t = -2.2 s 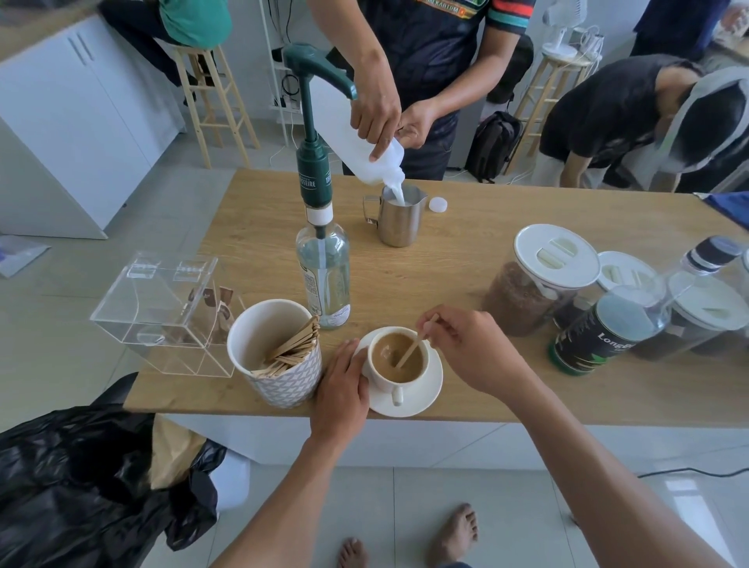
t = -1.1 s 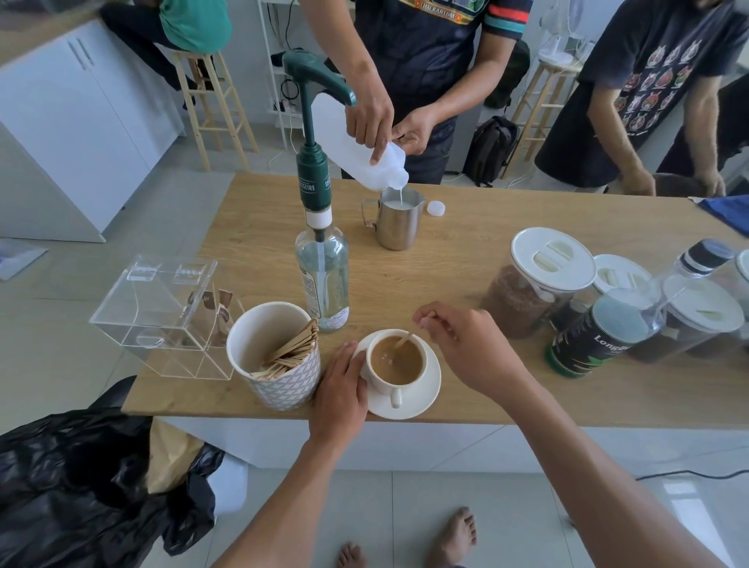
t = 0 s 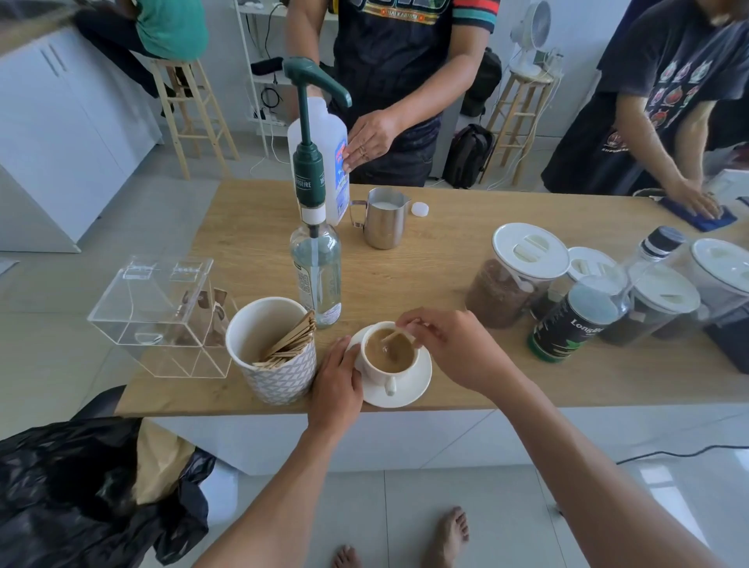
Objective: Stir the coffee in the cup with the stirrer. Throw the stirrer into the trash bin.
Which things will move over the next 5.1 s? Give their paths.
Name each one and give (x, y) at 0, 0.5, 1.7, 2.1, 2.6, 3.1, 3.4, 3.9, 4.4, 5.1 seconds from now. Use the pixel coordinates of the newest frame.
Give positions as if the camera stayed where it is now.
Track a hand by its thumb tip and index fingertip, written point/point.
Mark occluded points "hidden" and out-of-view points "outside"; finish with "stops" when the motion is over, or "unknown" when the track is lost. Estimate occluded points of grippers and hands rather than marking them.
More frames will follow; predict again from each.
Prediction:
wooden stirrer: (393, 335) (410, 328) (422, 385) (416, 402) (407, 403) (247, 366) (43, 402) outside outside (12, 515)
left hand: (352, 368)/(356, 344) (349, 373)/(351, 346) (337, 422)/(337, 396) (322, 441)/(322, 409) (297, 463)/(303, 437) (201, 445)/(211, 477) (8, 499)/(27, 531) outside outside outside
right hand: (414, 324)/(399, 328) (447, 310)/(432, 310) (441, 446)/(428, 420) (449, 446)/(425, 428) (427, 458)/(410, 438) (285, 454)/(280, 431) (103, 487)/(82, 490) outside (20, 532)/(14, 536) (51, 535)/(60, 521)

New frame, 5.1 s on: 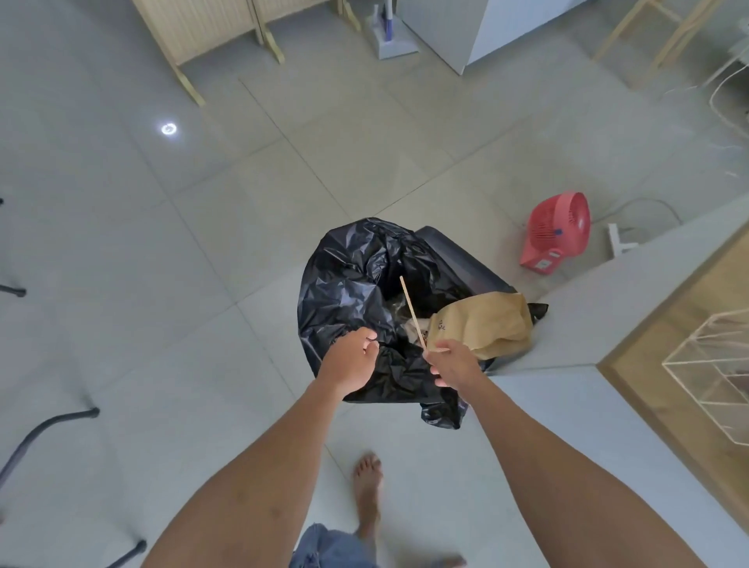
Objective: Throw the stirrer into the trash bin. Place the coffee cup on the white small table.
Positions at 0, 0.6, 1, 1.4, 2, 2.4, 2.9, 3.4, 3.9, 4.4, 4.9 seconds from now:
left hand: (371, 338)/(373, 335) (379, 351)/(381, 347) (421, 358)/(422, 353) (518, 413)/(502, 441) outside outside outside outside outside outside outside
right hand: (427, 357)/(432, 350) (456, 362)/(448, 372) (488, 363)/(473, 377) (590, 442)/(593, 481) outside outside outside outside outside outside outside

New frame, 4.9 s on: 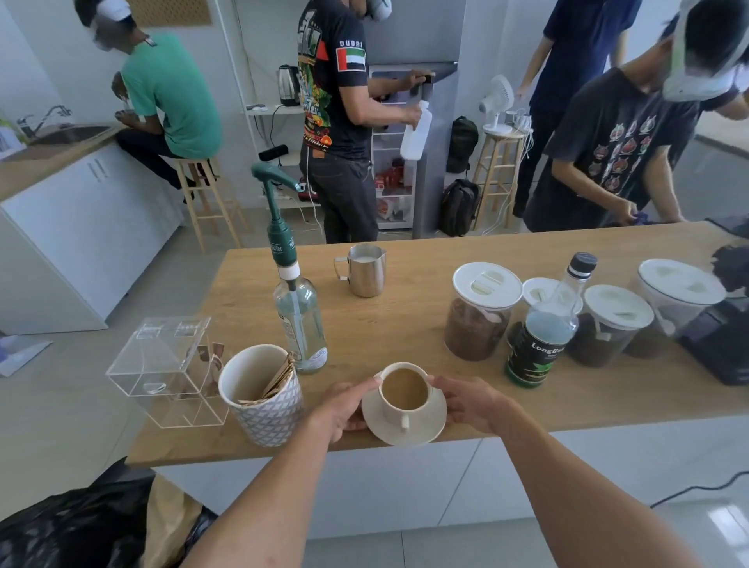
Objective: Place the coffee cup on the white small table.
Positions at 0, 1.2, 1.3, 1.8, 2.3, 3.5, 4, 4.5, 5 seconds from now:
white coffee cup with saucer: (404, 401) outside outside outside outside hidden hidden hidden hidden
left hand: (383, 381)/(380, 393) (673, 567)/(642, 557) outside outside outside unknown
right hand: (427, 382)/(426, 389) outside outside outside outside unknown

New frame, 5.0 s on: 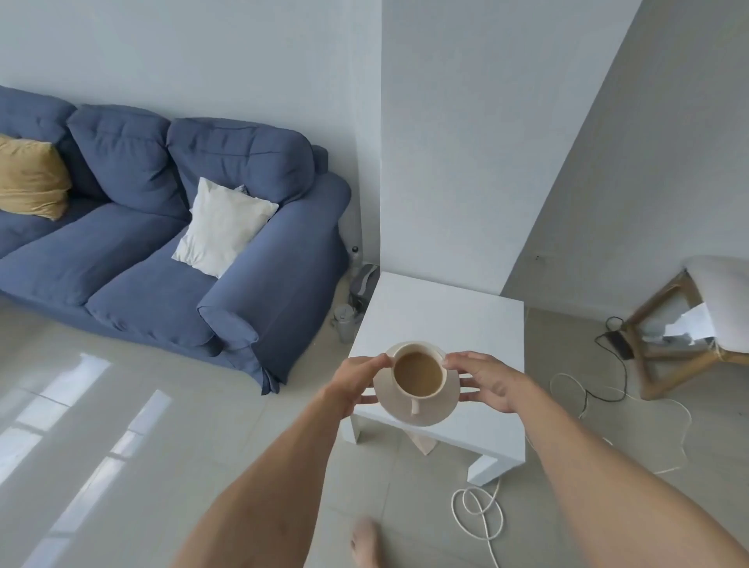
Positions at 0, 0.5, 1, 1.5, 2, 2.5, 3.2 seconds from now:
white coffee cup with saucer: (418, 381) (419, 330) (443, 305) (452, 302) (447, 314) (445, 325) (444, 324)
left hand: (393, 362)/(395, 369) (398, 317)/(399, 322) (428, 297)/(425, 304) (437, 297)/(436, 302) (435, 307)/(431, 315) (434, 317)/(429, 325) (434, 321)/(435, 317)
right hand: (439, 367)/(440, 363) (438, 320)/(441, 319) (460, 301)/(463, 300) (466, 297)/(465, 298) (461, 311)/(459, 310) (457, 322)/(454, 321) (455, 324)/(452, 324)

